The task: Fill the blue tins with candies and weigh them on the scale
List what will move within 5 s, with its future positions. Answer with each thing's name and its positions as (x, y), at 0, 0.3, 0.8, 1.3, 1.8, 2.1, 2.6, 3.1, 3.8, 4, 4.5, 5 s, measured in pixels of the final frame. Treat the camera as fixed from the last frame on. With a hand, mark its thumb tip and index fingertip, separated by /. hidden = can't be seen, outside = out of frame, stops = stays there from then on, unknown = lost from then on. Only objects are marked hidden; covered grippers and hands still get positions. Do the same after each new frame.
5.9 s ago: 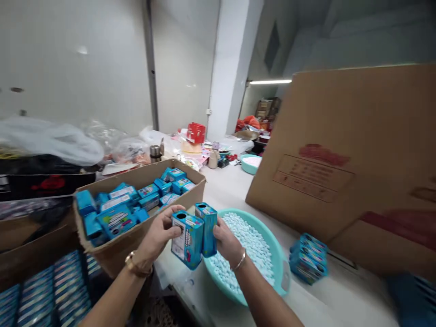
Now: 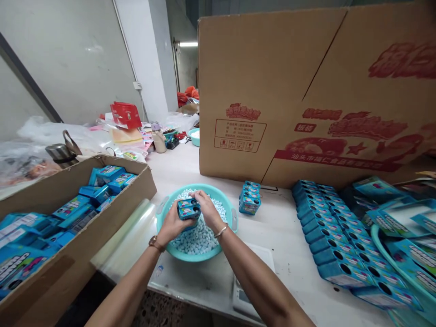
blue candy tin: (189, 204) (191, 219) (196, 200) (193, 199) (193, 195) (190, 197) (189, 205) (189, 202) (189, 205) (178, 209) (191, 219) (188, 204)
blue candy tin: (189, 213) (189, 224) (194, 206) (192, 205) (191, 200) (189, 203) (190, 213) (187, 209) (188, 216) (176, 223) (192, 225) (187, 211)
left hand: (193, 217)/(187, 200) (185, 228)/(187, 214) (197, 214)/(191, 198) (196, 211)/(190, 194) (194, 210)/(190, 195) (193, 212)/(191, 197) (196, 213)/(191, 195) (195, 216)/(189, 196) (193, 224)/(186, 199) (183, 230)/(176, 203) (187, 229)/(189, 215) (191, 215)/(183, 197)
right hand: (196, 192)/(194, 195) (203, 206)/(205, 201) (199, 189)/(198, 191) (194, 185)/(193, 189) (194, 186)/(192, 190) (191, 190)/(188, 194) (191, 191)/(189, 193) (194, 193)/(192, 190) (207, 188)/(199, 188) (197, 219)/(198, 205) (198, 209)/(201, 211) (197, 180)/(189, 189)

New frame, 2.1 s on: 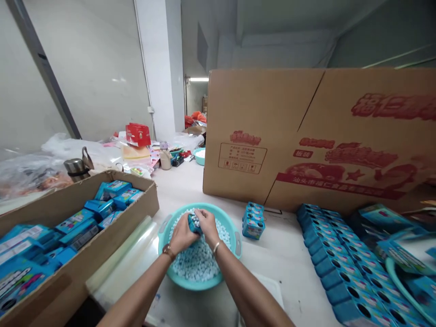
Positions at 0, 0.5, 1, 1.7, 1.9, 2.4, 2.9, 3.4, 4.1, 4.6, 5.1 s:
blue candy tin: (195, 221) (194, 230) (194, 226) (193, 229) (183, 232) (194, 245) (192, 228) (192, 232) (190, 228) (189, 229) (221, 252)
blue candy tin: (193, 227) (194, 238) (192, 234) (192, 242) (181, 248) (194, 253) (191, 236) (192, 240) (190, 237) (189, 241) (218, 275)
left hand: (197, 238)/(195, 220) (200, 239)/(196, 218) (199, 242)/(193, 220) (197, 251)/(191, 223) (188, 258)/(182, 227) (190, 258)/(192, 241) (195, 241)/(188, 221) (197, 244)/(192, 224) (196, 249)/(192, 225) (195, 251)/(189, 226) (226, 290)/(220, 244)
right hand: (196, 213)/(193, 217) (197, 214)/(194, 217) (199, 217)/(197, 213) (212, 212)/(204, 211) (200, 245)/(202, 230) (201, 234)/(204, 237) (203, 203)/(194, 212) (198, 208)/(191, 218) (200, 207)/(194, 215) (214, 206)/(205, 210) (262, 225)/(248, 225)

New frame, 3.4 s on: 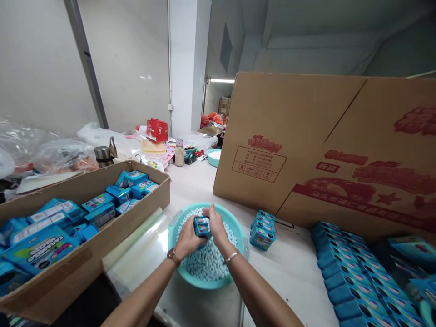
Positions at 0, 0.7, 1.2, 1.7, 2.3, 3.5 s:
blue candy tin: (202, 223) (201, 218) (201, 219) (233, 246) (285, 295) (270, 288)
blue candy tin: (202, 231) (200, 227) (199, 230) (228, 266) (272, 309) (216, 289)
left hand: (206, 235)/(203, 215) (205, 239)/(202, 217) (204, 241)/(199, 217) (234, 282)/(230, 238) outside/(271, 275) outside/(211, 297)
right hand: (211, 201)/(202, 209) (212, 200)/(205, 207) (226, 202)/(216, 204) (276, 228)/(260, 226) (323, 285)/(315, 284) (243, 237)/(238, 228)

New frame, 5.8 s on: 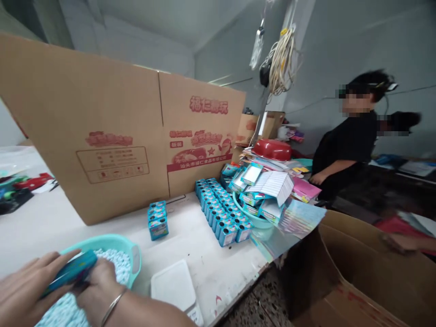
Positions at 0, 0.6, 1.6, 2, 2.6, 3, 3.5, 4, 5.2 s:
blue candy tin: hidden (159, 273) (170, 280) (170, 280) (170, 280) (170, 280) (164, 284) (177, 272) (180, 262)
right hand: (86, 250)/(85, 253) (193, 229)/(192, 233) (214, 246)/(213, 243) (209, 244)/(208, 244) (213, 243)/(209, 245) (211, 242)/(207, 245) (116, 242)/(120, 235) (190, 246)/(185, 250) (198, 237)/(196, 238)

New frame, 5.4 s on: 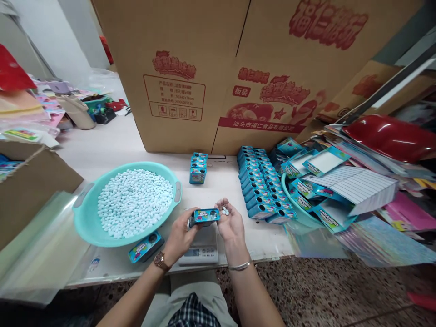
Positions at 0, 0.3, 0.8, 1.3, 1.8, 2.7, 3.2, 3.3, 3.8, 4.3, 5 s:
blue candy tin: (205, 217) (205, 216) (201, 221) (201, 221) (202, 221) (224, 218) (220, 212) (219, 220) (210, 214) (202, 219) (202, 219)
left hand: (200, 223)/(201, 210) (199, 223)/(201, 210) (196, 232)/(185, 202) (177, 223)/(169, 202) (199, 229)/(196, 213) (216, 214)/(227, 202) (214, 213)/(221, 207) (215, 212)/(222, 206) (207, 218)/(210, 204) (195, 228)/(186, 202) (169, 221)/(164, 205)
right hand: (224, 203)/(227, 201) (224, 205)/(226, 201) (234, 210)/(236, 205) (242, 219)/(243, 212) (232, 212)/(231, 209) (221, 203)/(221, 207) (215, 202)/(215, 207) (214, 202)/(214, 207) (226, 205)/(226, 206) (237, 210)/(238, 206) (235, 205)/(234, 207)

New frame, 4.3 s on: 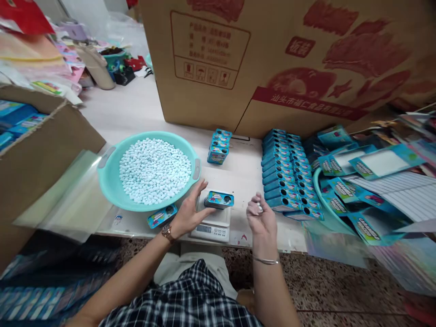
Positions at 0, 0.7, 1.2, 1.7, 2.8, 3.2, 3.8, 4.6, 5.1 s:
left hand: (212, 209)/(205, 181) (187, 198)/(183, 181) (196, 204)/(194, 189) (195, 207)/(194, 192) (197, 208)/(194, 191) (198, 208)/(196, 190) (211, 198)/(217, 193) (221, 175)/(223, 172) (218, 197)/(220, 178)
right hand: (257, 198)/(260, 195) (259, 194)/(257, 196) (235, 193)/(232, 198) (234, 190)/(230, 191) (257, 177)/(252, 182) (262, 181)/(261, 185) (257, 186)/(254, 188) (247, 195)/(240, 194) (262, 200)/(257, 199)

